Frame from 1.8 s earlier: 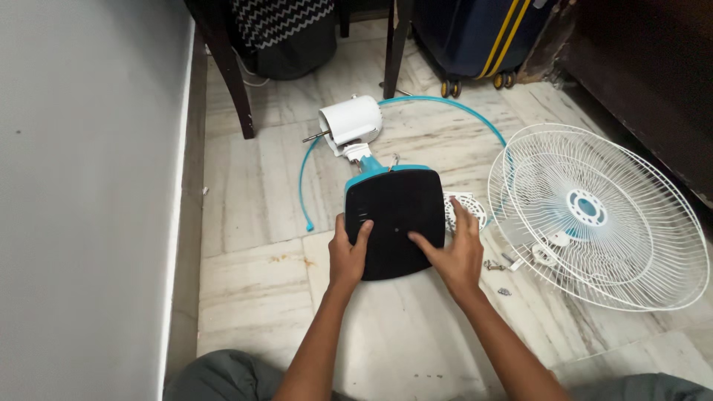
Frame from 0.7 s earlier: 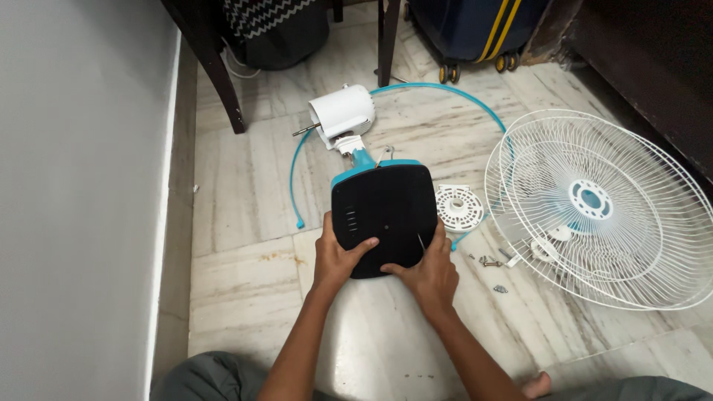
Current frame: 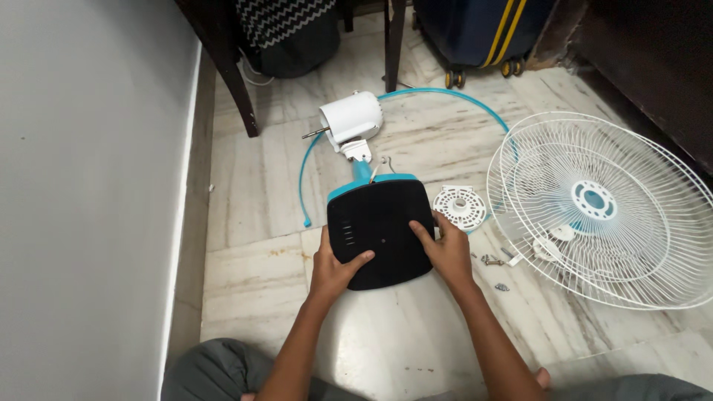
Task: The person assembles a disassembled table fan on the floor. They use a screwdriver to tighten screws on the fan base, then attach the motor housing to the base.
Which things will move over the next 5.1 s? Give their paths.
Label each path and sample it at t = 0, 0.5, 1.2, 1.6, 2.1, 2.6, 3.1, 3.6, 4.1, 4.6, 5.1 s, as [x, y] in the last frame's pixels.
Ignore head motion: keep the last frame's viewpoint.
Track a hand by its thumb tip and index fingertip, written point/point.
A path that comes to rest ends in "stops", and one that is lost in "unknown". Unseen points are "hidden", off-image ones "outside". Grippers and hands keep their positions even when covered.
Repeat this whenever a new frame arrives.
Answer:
yellow-handled screwdriver: hidden hidden hidden hidden hidden hidden hidden [530, 268] [445, 191] [437, 189] [446, 184]
small silver screw: hidden hidden hidden hidden hidden hidden hidden [502, 274] [419, 192] stops
left hand: [372, 254]/[347, 223] [400, 215]/[366, 170] [413, 199]/[399, 168] stops
right hand: [412, 224]/[424, 216] [409, 223]/[419, 208] [408, 220]/[426, 208] [412, 218]/[427, 208] [474, 255]/[485, 248] [518, 281]/[525, 285] [509, 295]/[514, 290] [502, 275]/[511, 271] [421, 197]/[428, 191] [418, 191]/[423, 187] [418, 188]/[423, 191]

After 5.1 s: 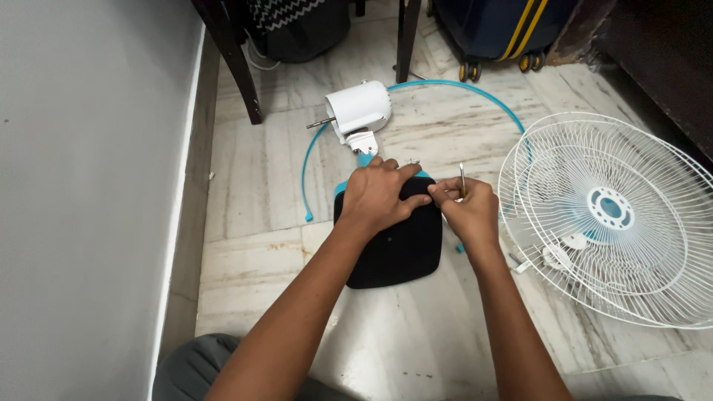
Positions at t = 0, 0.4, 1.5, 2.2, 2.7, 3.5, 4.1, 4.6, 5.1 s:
yellow-handled screwdriver: [462, 185] [458, 190] [454, 219] [453, 219] [443, 212] [454, 210] [463, 207] stops
small silver screw: [431, 187] [431, 188] [432, 190] [431, 191] [430, 188] [437, 187] [446, 189] stops
left hand: [428, 203]/[414, 172] [426, 204]/[413, 172] [427, 205]/[415, 170] [428, 205]/[414, 169] [427, 203]/[413, 170] [433, 202]/[418, 172] [439, 204]/[426, 170] stops
right hand: [432, 187]/[437, 190] [432, 187]/[436, 192] [446, 219]/[452, 206] [447, 221]/[451, 204] [440, 211]/[443, 207] [450, 212]/[456, 206] [451, 213]/[472, 202] [467, 207]/[475, 207] [458, 218]/[474, 200]

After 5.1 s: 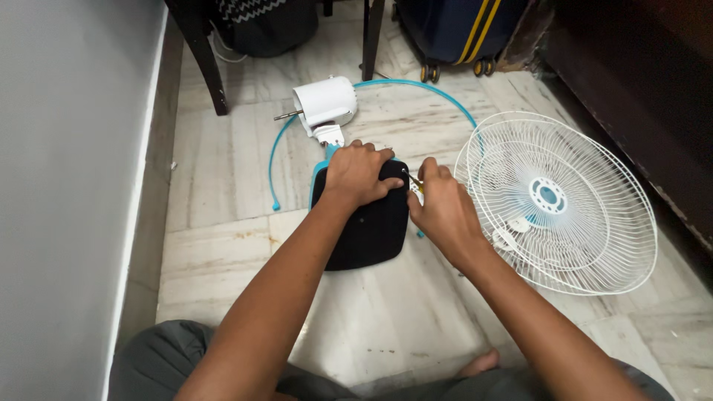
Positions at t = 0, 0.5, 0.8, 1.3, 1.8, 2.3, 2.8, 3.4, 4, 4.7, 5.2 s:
right hand: [412, 195]/[426, 179] [415, 189]/[425, 192] [413, 181]/[424, 193] [428, 193]/[422, 182] [414, 190]/[422, 193] [416, 181]/[421, 180] [430, 196]/[426, 193] [414, 182]/[416, 181] [421, 184]/[427, 183] stops

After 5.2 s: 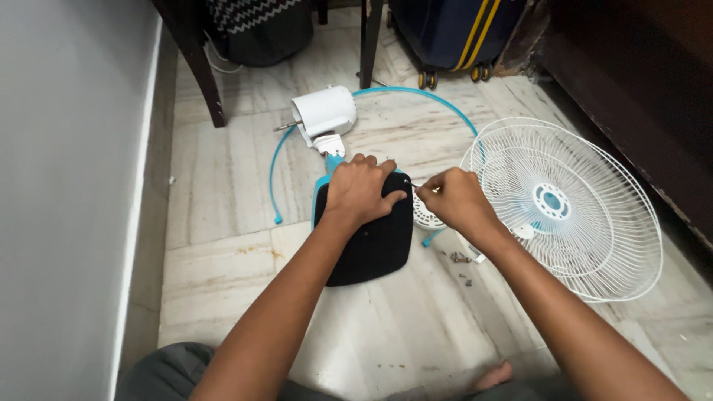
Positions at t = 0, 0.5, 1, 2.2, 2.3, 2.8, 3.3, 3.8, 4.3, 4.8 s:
yellow-handled screwdriver: [424, 188] [420, 222] [412, 223] [414, 232] [415, 233] [412, 237] [410, 243] [410, 245] [439, 258] [483, 266]
left hand: [403, 197]/[388, 172] [378, 181]/[392, 169] [388, 187]/[393, 170] [340, 229]/[323, 215] [339, 228]/[324, 215] [340, 229]/[328, 223] [346, 238]/[328, 219] [332, 225]/[323, 218] [330, 227]/[317, 214] [330, 227]/[318, 214]
right hand: [420, 192]/[426, 192] [400, 213]/[409, 205] [388, 217]/[401, 200] [391, 227]/[403, 206] [391, 226]/[403, 205] [382, 239]/[401, 219] [376, 254]/[394, 228] [378, 254]/[394, 232] [430, 263]/[433, 261] [470, 288]/[475, 278]

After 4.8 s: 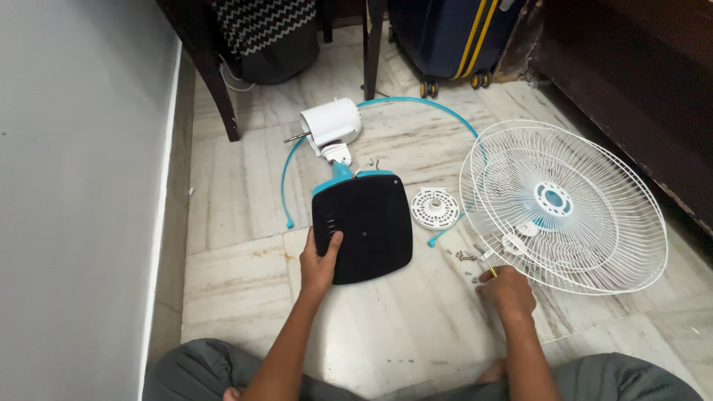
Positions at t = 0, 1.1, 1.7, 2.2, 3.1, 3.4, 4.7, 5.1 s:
yellow-handled screwdriver: [491, 270] [493, 273] [379, 253] [330, 211] [335, 208] [345, 213] [317, 215] [319, 213]
small silver screw: hidden hidden [359, 244] [312, 205] stops
left hand: [340, 233]/[329, 222] [339, 234]/[330, 227] [336, 232]/[302, 198] stops
right hand: [480, 291]/[485, 281] [484, 285]/[489, 283] [362, 248]/[367, 247] [313, 207]/[317, 205] [311, 206]/[315, 210] [315, 213]/[331, 214] [321, 227]/[325, 215] [320, 219]/[329, 213]

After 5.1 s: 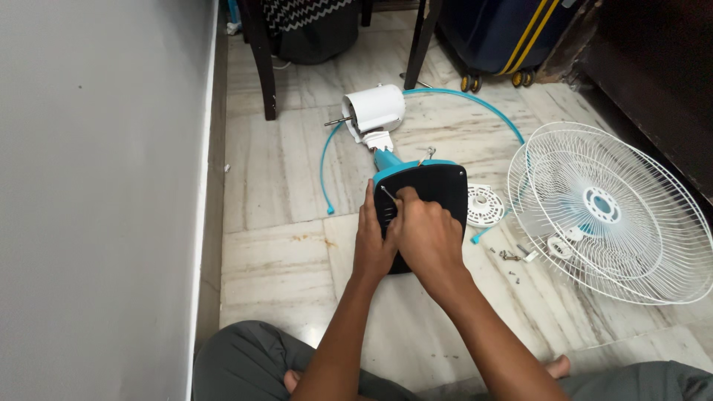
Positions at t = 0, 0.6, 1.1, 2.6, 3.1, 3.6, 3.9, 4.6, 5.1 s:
right hand: [397, 205]/[403, 200] [394, 207]/[404, 215] [395, 212]/[404, 202] [395, 198]/[405, 212] [399, 215]/[401, 207] [392, 201]/[403, 215] [392, 215]/[402, 200] [393, 199]/[404, 211] [395, 211]/[402, 209]

